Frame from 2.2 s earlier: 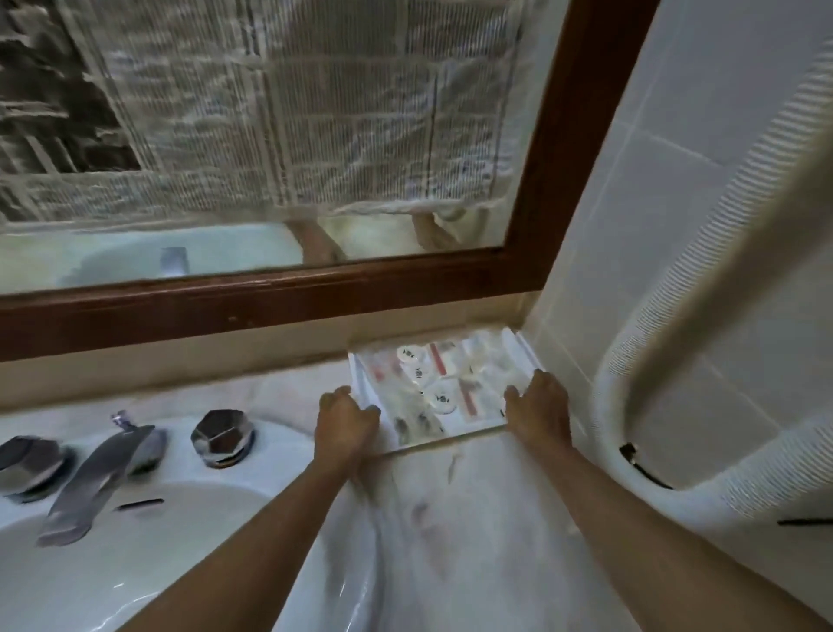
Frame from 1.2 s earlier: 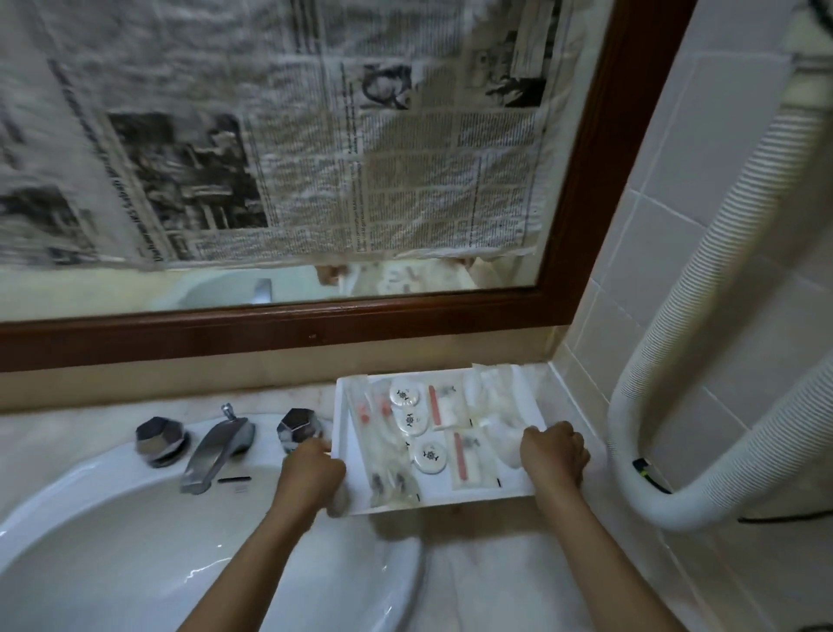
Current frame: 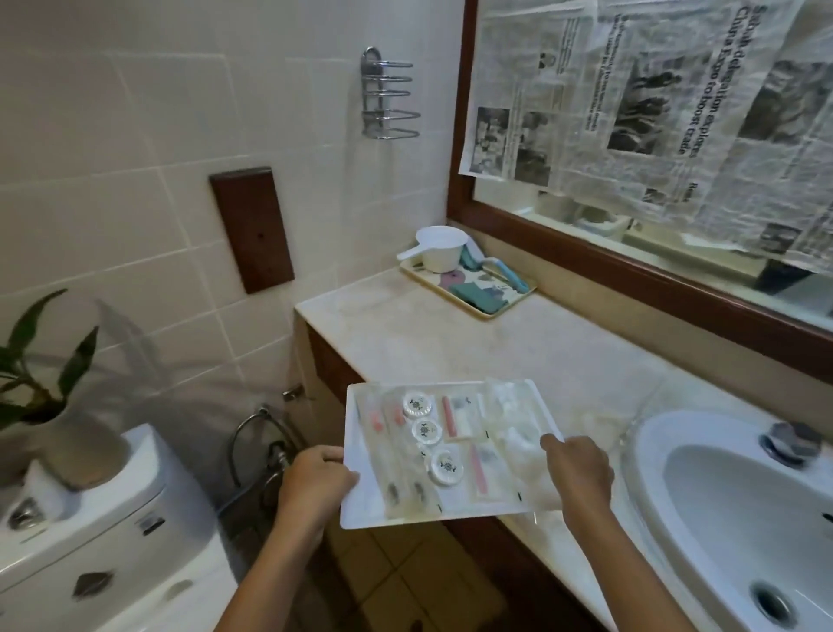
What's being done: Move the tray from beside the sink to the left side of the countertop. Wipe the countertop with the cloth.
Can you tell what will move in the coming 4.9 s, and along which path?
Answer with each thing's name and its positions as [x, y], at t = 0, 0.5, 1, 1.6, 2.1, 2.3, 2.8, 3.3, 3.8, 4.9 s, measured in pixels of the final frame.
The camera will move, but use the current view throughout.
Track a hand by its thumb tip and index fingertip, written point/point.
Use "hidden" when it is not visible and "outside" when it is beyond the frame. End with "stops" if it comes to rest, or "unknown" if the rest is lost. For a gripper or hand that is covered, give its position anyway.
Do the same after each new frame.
white toiletries tray: [449, 448] [372, 356] [353, 324] [355, 316] stops
green cloth: [478, 297] [478, 297] [478, 297] [478, 297] [470, 293] [473, 295] [506, 292] [569, 394] [630, 384] [533, 384]
left hand: [351, 472]/[355, 455] [309, 380]/[313, 368] [315, 348]/[318, 344] [324, 334]/[308, 330] [397, 330]/[404, 324] [410, 349]/[409, 343] [412, 340]/[414, 330] [453, 350]/[459, 334] [471, 346]/[468, 334] [470, 346]/[468, 332]
right hand: [549, 442]/[553, 456] [431, 330]/[437, 341] [396, 295]/[410, 295] [398, 295]/[406, 291] [467, 295]/[479, 291] [470, 296]/[477, 301] [511, 283]/[505, 290] [552, 393]/[571, 404] [606, 363]/[627, 357] [512, 370]/[528, 353]

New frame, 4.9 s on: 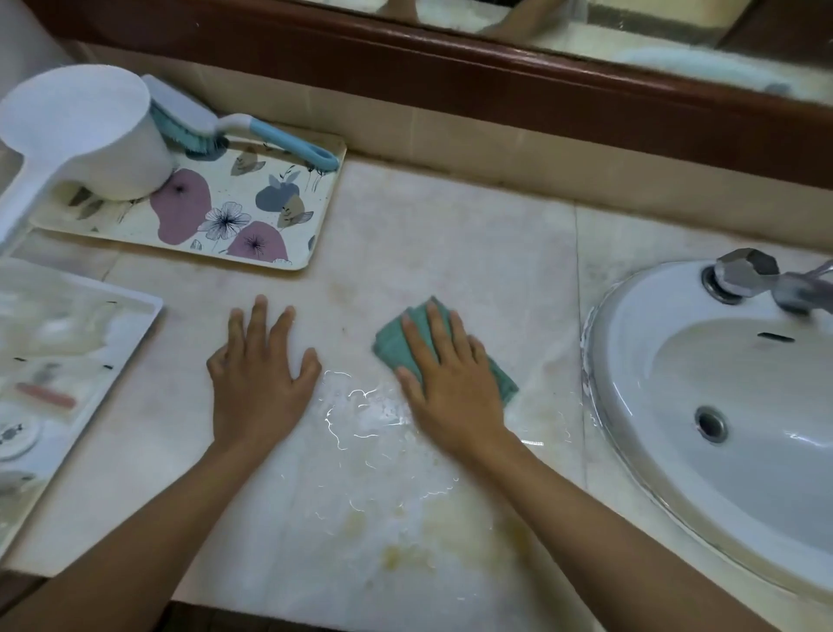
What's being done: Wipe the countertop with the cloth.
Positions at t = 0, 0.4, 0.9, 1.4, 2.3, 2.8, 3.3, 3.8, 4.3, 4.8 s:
green cloth: [440, 358] [489, 303] [403, 394] [238, 433] [470, 573] [516, 525] [441, 308] [535, 343] [586, 514] outside
left hand: [309, 353]/[286, 315] [309, 354]/[288, 313] [177, 471]/[169, 426] [142, 470]/[154, 429] [290, 500]/[247, 467] [355, 445]/[331, 411] [357, 413]/[338, 370] [359, 414]/[340, 371] [357, 413]/[342, 376] [610, 547]/[597, 501]
right hand: [404, 367]/[411, 316] [456, 298]/[477, 263] [378, 416]/[368, 362] [191, 454]/[199, 393] [432, 602]/[419, 529] [472, 548]/[469, 478] [409, 315]/[415, 274] [505, 341]/[522, 300] [547, 492]/[578, 442] [680, 630]/[688, 561]

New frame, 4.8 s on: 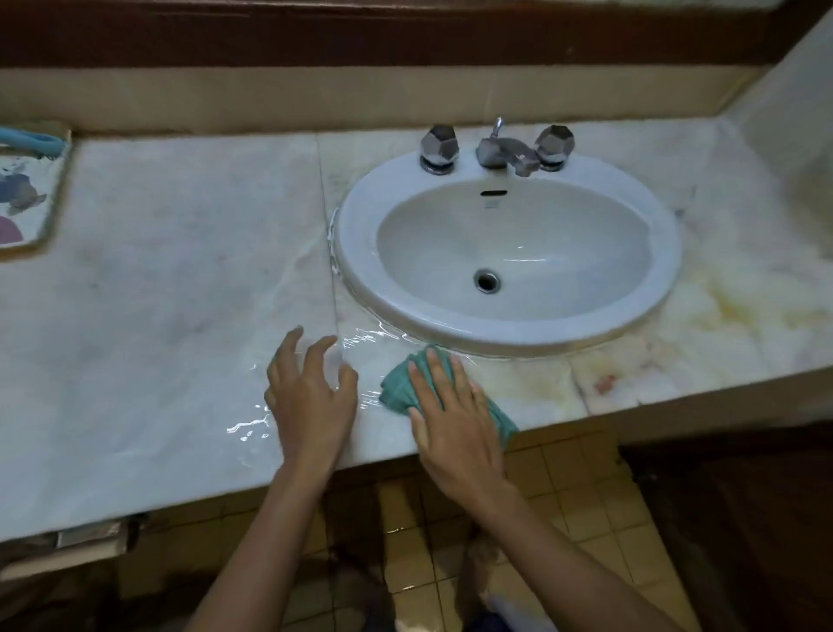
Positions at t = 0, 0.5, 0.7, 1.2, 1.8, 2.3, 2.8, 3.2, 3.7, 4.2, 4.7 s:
green cloth: [442, 397] [537, 395] [500, 397] [681, 346] [775, 330] [720, 325] [719, 254] outside [768, 291] [765, 211] [726, 243]
left hand: [344, 368]/[335, 341] [422, 360]/[410, 329] [421, 363]/[410, 334] [596, 343]/[581, 314] [673, 286]/[646, 265] [679, 283]/[653, 265] [671, 283]/[650, 264] [686, 280]/[645, 258] [694, 277]/[648, 247] [692, 233]/[656, 201] [690, 233]/[654, 202]
right hand: [414, 408]/[417, 360] [514, 392]/[528, 361] [477, 413]/[482, 370] [660, 349]/[668, 316] [758, 324]/[768, 301] [696, 313]/[718, 295] [696, 243]/[708, 223] [829, 317]/outside [742, 284]/[753, 257] [745, 204]/[755, 185] [705, 250]/[697, 222]

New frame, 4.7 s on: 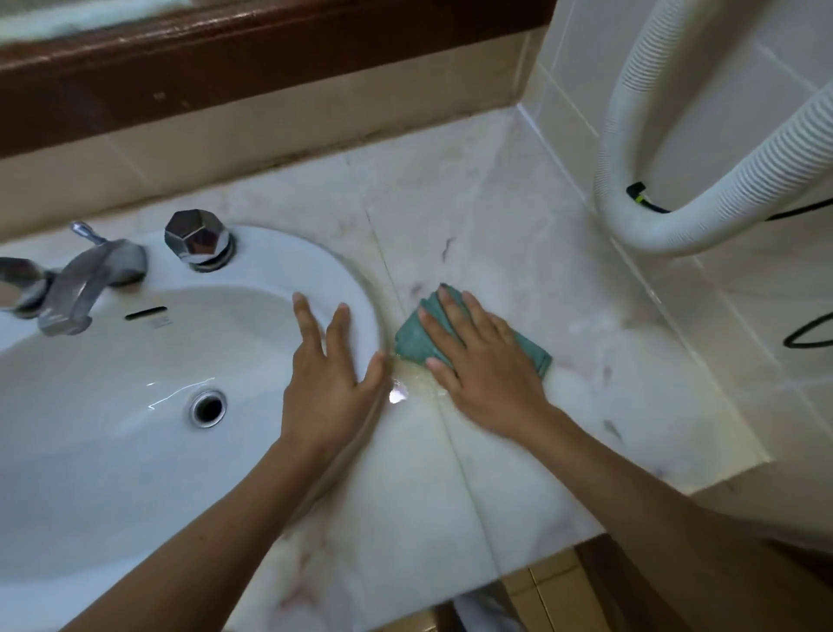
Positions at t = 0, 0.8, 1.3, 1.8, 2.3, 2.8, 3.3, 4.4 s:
green cloth: [466, 339] [457, 384] [350, 571] outside outside [81, 426] [49, 433] [630, 349]
left hand: [383, 350]/[343, 301] [377, 368]/[345, 322] outside/[151, 626] outside [3, 569]/outside [40, 420]/outside [50, 452]/[67, 438] [344, 403]/[318, 352]
right hand: [431, 358]/[427, 308] [416, 404]/[418, 350] [305, 591]/[335, 504] outside outside [1, 469]/outside [73, 442]/[52, 453] [614, 391]/[629, 328]

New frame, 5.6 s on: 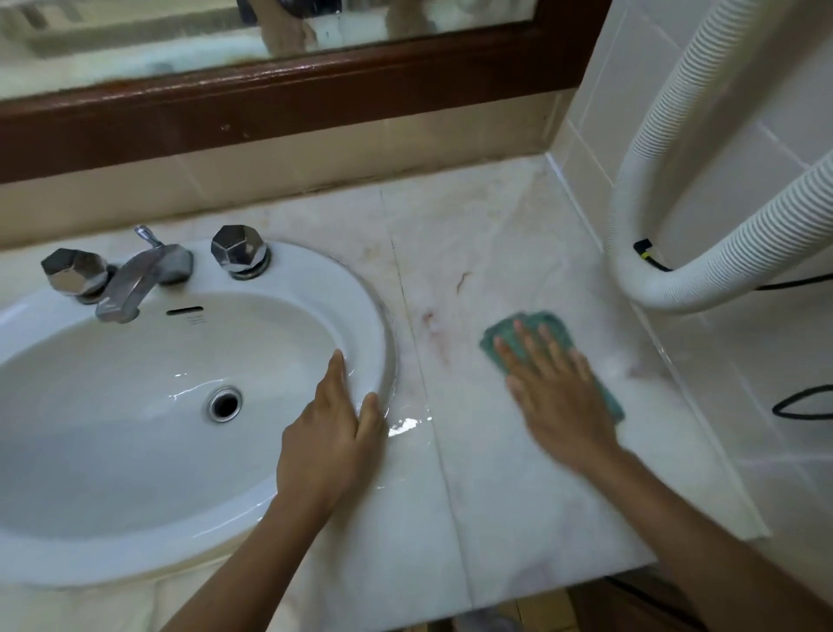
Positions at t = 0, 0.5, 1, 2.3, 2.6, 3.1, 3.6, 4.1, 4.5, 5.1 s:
green cloth: [549, 365] [468, 447] [581, 369] outside outside outside outside outside outside outside
left hand: [368, 392]/[335, 349] [370, 395]/[335, 354] [371, 398]/[341, 363] outside outside outside outside outside outside outside
right hand: [517, 375]/[506, 335] [426, 469]/[425, 415] [536, 360]/[549, 329] outside/[50, 622] outside outside outside outside outside outside

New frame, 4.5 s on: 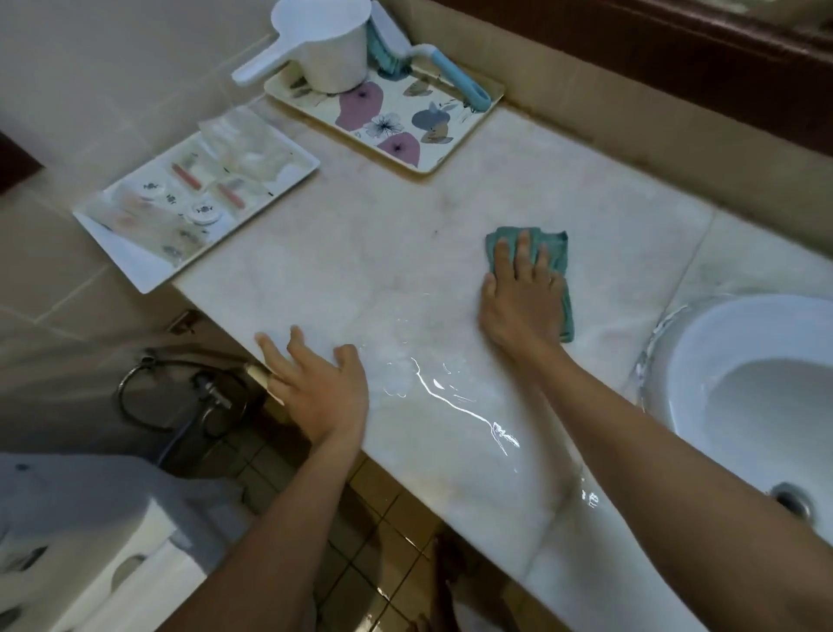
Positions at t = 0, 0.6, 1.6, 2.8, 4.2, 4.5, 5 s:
green cloth: [528, 279] [504, 333] outside outside outside outside outside
left hand: [341, 349]/[298, 332] [317, 390]/[303, 350] outside outside outside outside outside
right hand: [492, 277]/[507, 243] [472, 350]/[461, 308] outside outside outside outside outside

